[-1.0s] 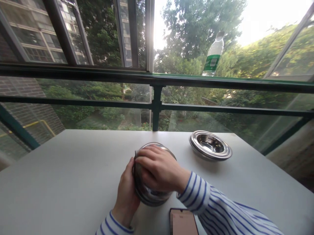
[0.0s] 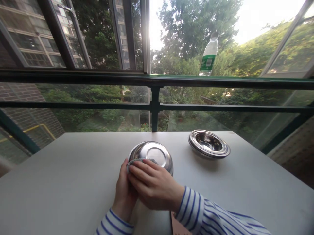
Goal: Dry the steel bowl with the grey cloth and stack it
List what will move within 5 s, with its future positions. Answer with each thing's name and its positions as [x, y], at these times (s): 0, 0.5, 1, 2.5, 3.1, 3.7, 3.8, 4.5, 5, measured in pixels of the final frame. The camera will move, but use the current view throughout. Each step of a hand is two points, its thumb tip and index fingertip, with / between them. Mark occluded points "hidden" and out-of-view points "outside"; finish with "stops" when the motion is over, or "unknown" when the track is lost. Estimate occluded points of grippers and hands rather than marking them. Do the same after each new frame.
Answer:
steel bowl: [151, 162] [151, 169] [168, 159] [172, 166] stops
grey cloth: [137, 162] [171, 159] [194, 163] [171, 146] [174, 144] [181, 147] [181, 148] [167, 155] [167, 153]
left hand: [131, 161]/[137, 161] [133, 157]/[140, 153] [164, 165]/[164, 171] [162, 130]/[161, 128] [154, 127]/[155, 135] [162, 141]/[158, 131] [158, 139]/[157, 133] [151, 129]/[146, 128] [149, 140]/[150, 136]
right hand: [137, 190]/[127, 176] [170, 148]/[164, 143] [195, 151]/[189, 146] [179, 141]/[174, 133] [190, 135]/[183, 134] [202, 122]/[195, 122] [200, 125]/[194, 121] [195, 129]/[195, 124] [195, 145]/[188, 137]

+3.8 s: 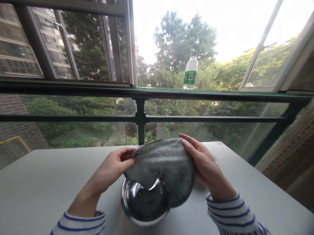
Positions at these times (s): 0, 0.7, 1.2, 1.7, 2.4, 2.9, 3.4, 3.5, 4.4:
grey cloth: [164, 168] [151, 176] [150, 174] [153, 168] [150, 169] [155, 170] [155, 172] [157, 175] [164, 177]
left hand: [139, 157]/[139, 150] [132, 145]/[129, 144] [130, 158]/[132, 153] [136, 150]/[138, 158] [145, 160]/[150, 155] [150, 165]/[153, 158] [151, 159]/[151, 151] [153, 160]/[153, 154] [134, 190]/[133, 179]
right hand: [183, 140]/[179, 135] [180, 144]/[181, 137] [180, 163]/[174, 153] [177, 151]/[175, 151] [162, 171]/[164, 141] [171, 167]/[161, 166] [169, 181]/[159, 156] [166, 170]/[161, 148] [179, 189]/[170, 180]

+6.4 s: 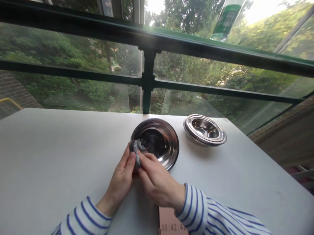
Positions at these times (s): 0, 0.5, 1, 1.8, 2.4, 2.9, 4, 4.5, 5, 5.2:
steel bowl: [155, 145] [157, 147] [154, 149] [148, 152] [150, 156] [150, 155] [152, 164] stops
grey cloth: [138, 150] [141, 158] [152, 164] [146, 166] [163, 148] [142, 172] [168, 151] [165, 161] [163, 162] [160, 137]
left hand: [135, 153]/[134, 141] [136, 152]/[135, 141] [134, 150]/[132, 140] [122, 144]/[131, 144] [127, 141]/[134, 145] [126, 141]/[133, 147] [134, 141]/[140, 145] [133, 141]/[139, 146] [131, 141]/[137, 148] [131, 142]/[137, 148]
right hand: [140, 172]/[131, 156] [148, 177]/[139, 158] [157, 182]/[147, 171] [151, 187]/[140, 172] [169, 166]/[163, 160] [155, 189]/[141, 178] [171, 166]/[166, 163] [172, 175]/[168, 176] [170, 175]/[167, 176] [162, 148]/[162, 148]

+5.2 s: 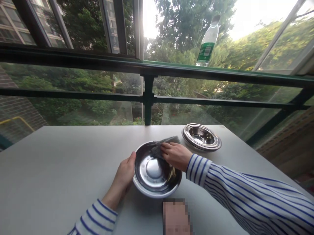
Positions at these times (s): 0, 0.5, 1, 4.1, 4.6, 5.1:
grey cloth: [162, 146] [157, 150] [142, 154] [145, 138] [141, 144] [137, 152]
right hand: [164, 156]/[164, 157] [160, 153]/[161, 156] [147, 157]/[142, 157] [145, 146]/[140, 139] [143, 149]/[137, 144] [138, 162]/[129, 158]

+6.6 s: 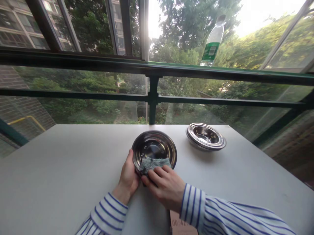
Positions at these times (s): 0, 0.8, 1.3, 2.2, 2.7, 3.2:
steel bowl: [155, 153] [153, 156] [153, 158] [160, 165] stops
grey cloth: [154, 164] [169, 160] [168, 161] [167, 141] [170, 144] [172, 147]
left hand: [135, 150]/[147, 146] [131, 150]/[138, 148] [131, 150]/[138, 149] [139, 149]/[145, 150] stops
right hand: [149, 184]/[144, 177] [170, 177]/[162, 169] [173, 176]/[164, 168] [174, 148]/[166, 145] [175, 147]/[169, 147] [177, 148]/[170, 148]

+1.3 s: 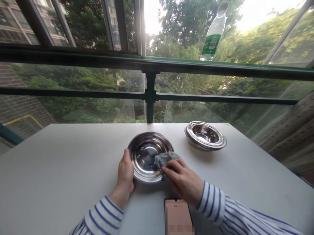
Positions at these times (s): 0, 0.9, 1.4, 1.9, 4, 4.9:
steel bowl: [151, 157] [157, 165] [157, 164] [156, 165] [153, 157] [153, 156]
grey cloth: [165, 161] [165, 140] [168, 143] [170, 146] [196, 169] [196, 175]
left hand: [127, 150]/[135, 148] [135, 149]/[142, 150] [135, 148]/[142, 149] [134, 148]/[141, 149] [131, 147]/[138, 149] [133, 148]/[139, 150]
right hand: [171, 177]/[161, 168] [172, 147]/[164, 144] [174, 146]/[167, 146] [175, 147]/[168, 147] [201, 160]/[194, 155] [202, 167]/[196, 162]

